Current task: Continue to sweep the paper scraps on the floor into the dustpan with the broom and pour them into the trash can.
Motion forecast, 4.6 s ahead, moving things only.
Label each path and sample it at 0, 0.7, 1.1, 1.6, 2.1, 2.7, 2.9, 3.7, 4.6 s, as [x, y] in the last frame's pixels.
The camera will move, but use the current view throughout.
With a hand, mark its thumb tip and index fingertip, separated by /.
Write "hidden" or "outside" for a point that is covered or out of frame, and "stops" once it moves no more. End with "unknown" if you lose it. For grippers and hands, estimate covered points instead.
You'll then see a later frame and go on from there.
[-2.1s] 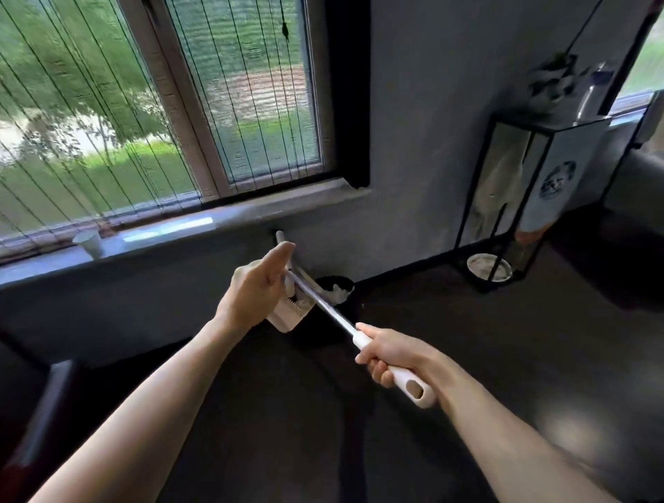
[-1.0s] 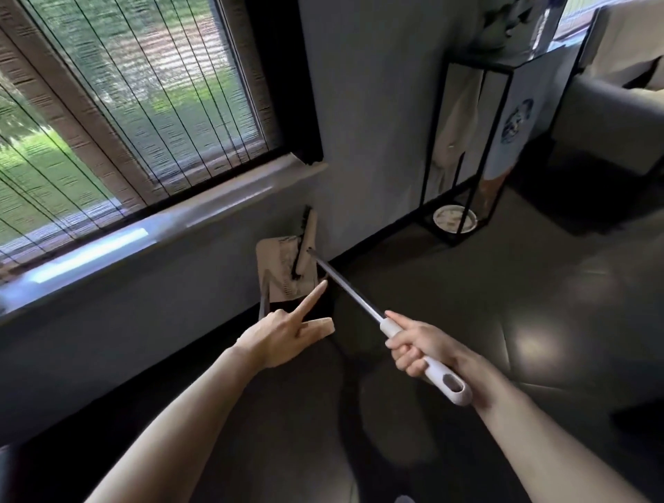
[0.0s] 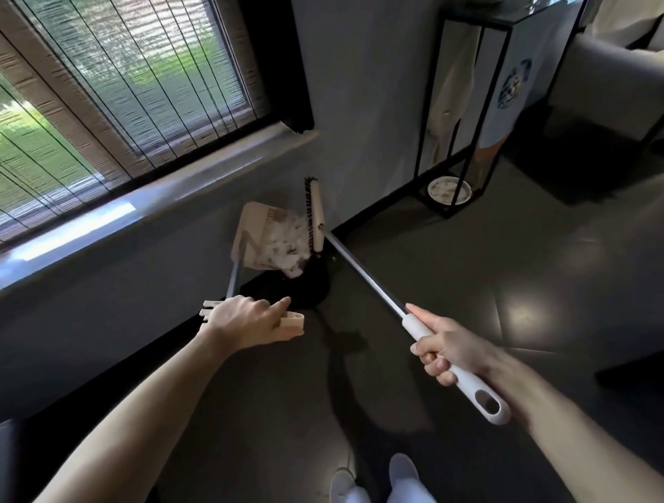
broom with white grip: [370, 280] [380, 291] [388, 305] [375, 305] [385, 319] [399, 291] [414, 316] outside hidden
beige long-handled dustpan: [265, 239] [267, 231] [287, 248] [270, 220] [281, 254] [293, 271] [310, 351] outside hidden
wad of white paper scraps: [284, 245] [287, 261] [300, 271] [293, 274] [293, 274] [293, 274] [293, 274] hidden hidden
left hand: [298, 328]/[293, 286] [308, 342]/[301, 303] [326, 369]/[312, 332] [307, 354]/[293, 311] [318, 374]/[302, 333] [308, 189]/[279, 224] [265, 165]/[270, 204] outside unknown
right hand: [414, 348]/[404, 300] [426, 366]/[416, 315] [434, 382]/[423, 329] [419, 374]/[411, 325] [426, 382]/[417, 337] [439, 355]/[434, 312] [445, 396]/[447, 346] outside unknown

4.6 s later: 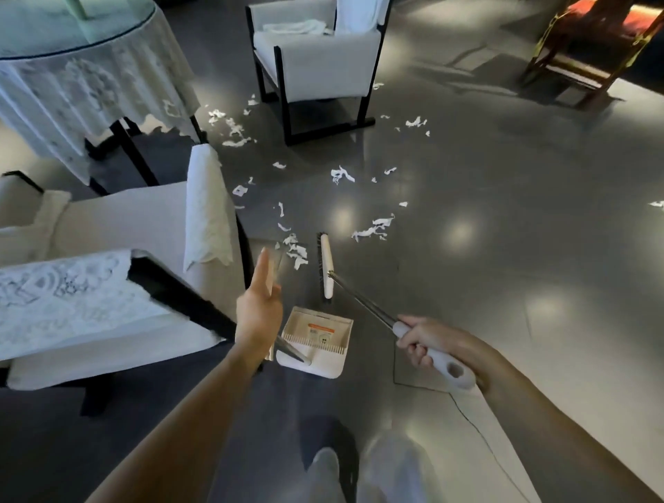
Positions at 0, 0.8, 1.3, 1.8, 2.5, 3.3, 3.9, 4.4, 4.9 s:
broom with white grip: [368, 305] [330, 159] [339, 172] [324, 128] [306, 128] [292, 125] [340, 120] [401, 133] [394, 149]
beige long-handled dustpan: [314, 342] [320, 192] [311, 183] [292, 158] [282, 129] [264, 117] [294, 111] [341, 135] [340, 127]
left hand: [272, 283]/[261, 246] [281, 189]/[263, 168] [270, 175]/[253, 155] [260, 148]/[246, 126] [244, 119]/[235, 98] [235, 97]/[229, 79] [284, 95]/[289, 76] [323, 110]/[331, 97] [321, 114]/[335, 95]
right hand: [400, 345]/[394, 313] [357, 161]/[339, 162] [375, 167]/[354, 172] [353, 132]/[339, 131] [337, 125]/[321, 132] [316, 131]/[306, 134] [363, 131]/[357, 128] [409, 149]/[414, 149] [400, 161]/[404, 167]

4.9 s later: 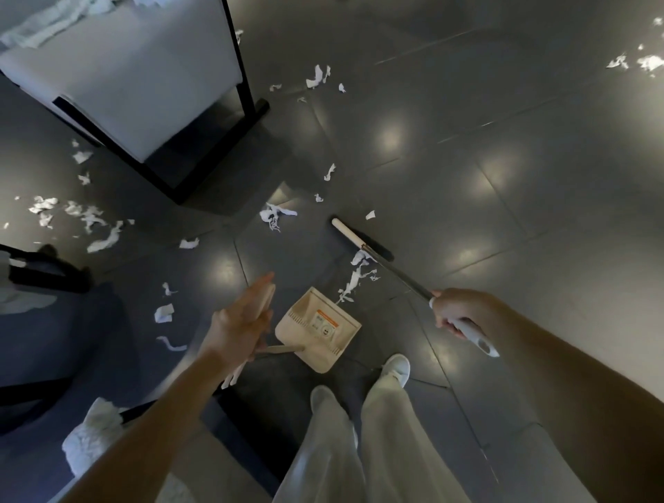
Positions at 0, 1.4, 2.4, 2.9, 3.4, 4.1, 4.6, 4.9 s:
broom with white grip: [403, 276] [419, 262] [407, 131] [336, 126] [284, 149] [386, 113] [430, 128] [443, 72]
beige long-handled dustpan: [317, 330] [333, 300] [363, 157] [285, 150] [245, 153] [326, 116] [399, 103] [404, 76]
left hand: [261, 308]/[269, 273] [299, 269]/[299, 238] [314, 135]/[325, 105] [226, 157]/[227, 127] [179, 146]/[170, 121] [283, 109]/[286, 74] [367, 84]/[382, 54] [359, 50]/[358, 28]
right hand: [441, 320]/[435, 301] [485, 313]/[456, 275] [463, 153]/[436, 144] [368, 141]/[358, 139] [325, 152]/[308, 152] [443, 129]/[416, 121] [472, 146]/[450, 141] [491, 86]/[463, 86]

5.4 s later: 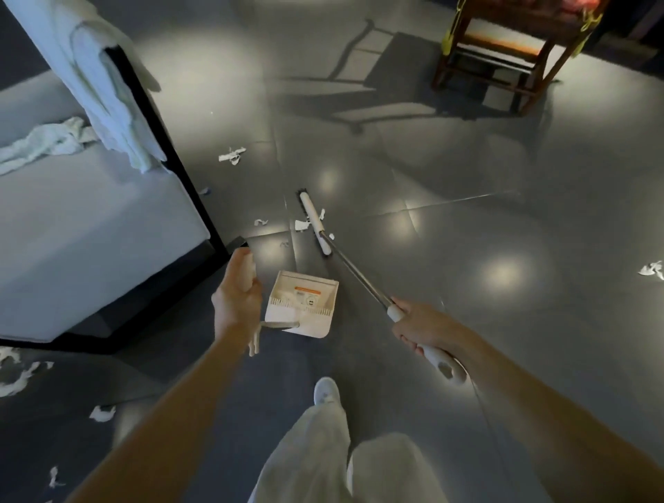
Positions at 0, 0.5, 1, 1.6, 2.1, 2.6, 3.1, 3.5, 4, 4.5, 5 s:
broom with white grip: [361, 277] [355, 149] [375, 155] [323, 125] [292, 167] [316, 153] [330, 166] [319, 128] [269, 48] [226, 31] [228, 27]
beige long-handled dustpan: [302, 305] [327, 188] [347, 164] [316, 179] [274, 198] [281, 190] [294, 181] [277, 144] [244, 70] [218, 41] [207, 38]
torn white paper pieces: [307, 223] [307, 223] [305, 246] hidden hidden hidden hidden hidden hidden hidden hidden
white paper strip scrap: [232, 156] [232, 156] [232, 156] [232, 156] [232, 156] [232, 156] [232, 156] [232, 156] [232, 156] [232, 156] [236, 183]
left hand: [252, 280]/[253, 249] [292, 177]/[290, 149] [310, 163]/[293, 150] [282, 187]/[266, 173] [234, 205]/[218, 184] [245, 190]/[230, 170] [256, 168]/[242, 149] [240, 140]/[232, 111] [208, 65]/[195, 48] [185, 39]/[174, 25] [185, 44]/[170, 31]
right hand: [398, 334]/[388, 296] [392, 168]/[380, 170] [420, 146]/[393, 153] [362, 119]/[340, 122] [330, 161]/[311, 167] [366, 137]/[339, 144] [367, 160]/[347, 167] [363, 116]/[339, 123] [300, 45]/[286, 53] [255, 25]/[247, 37] [259, 0]/[245, 20]

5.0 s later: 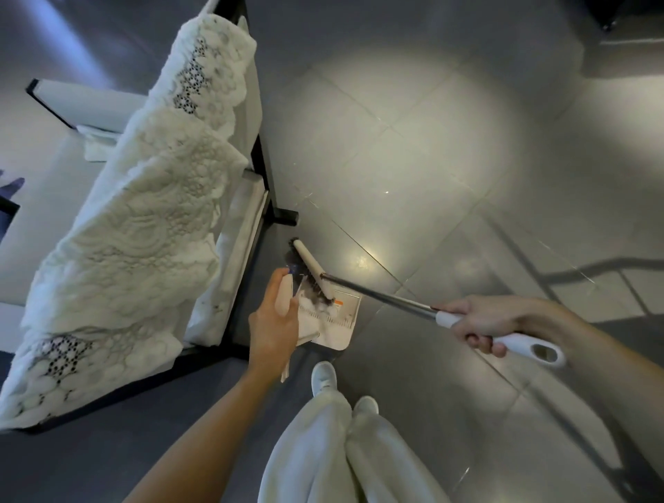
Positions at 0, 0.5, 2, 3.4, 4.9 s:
broom with white grip: [389, 299] [321, 277] [483, 122] [345, 22] outside
beige long-handled dustpan: [327, 316] [274, 329] [427, 144] [337, 50] outside
left hand: [292, 298]/[290, 271] [235, 314]/[231, 288] [396, 118]/[394, 95] [302, 42]/[292, 20] outside
right hand: [461, 334]/[426, 305] [355, 302]/[343, 297] [525, 139]/[502, 136] [385, 19]/[367, 30] outside

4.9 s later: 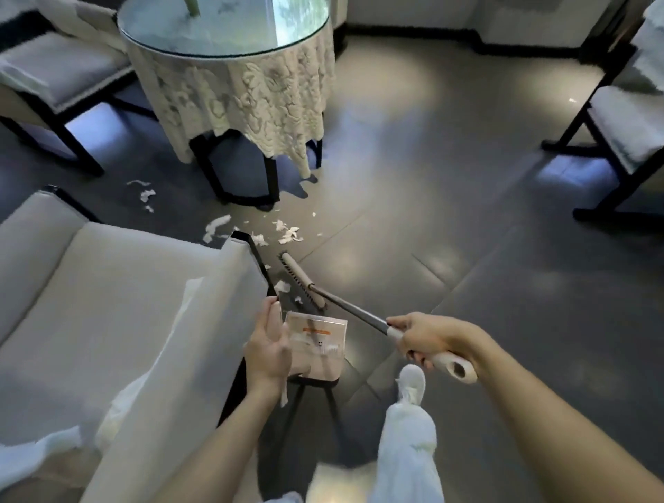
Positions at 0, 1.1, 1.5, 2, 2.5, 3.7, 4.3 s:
broom with white grip: [355, 310] [366, 235] [399, 218] [442, 289] [388, 410] [366, 464] [336, 464]
beige long-handled dustpan: [314, 347] [340, 254] [365, 276] [413, 366] outside outside outside
small blue scrap: hidden [251, 428] [251, 428] [251, 428] [251, 428] [251, 428] outside
left hand: [287, 323]/[277, 297] [306, 243]/[293, 226] [327, 274]/[313, 256] [378, 378]/[354, 364] outside outside outside
right hand: [404, 347]/[378, 330] [413, 227]/[388, 233] [454, 207]/[422, 208] [498, 274]/[460, 275] [450, 386]/[437, 396] [431, 429]/[396, 440] [414, 455]/[380, 451]

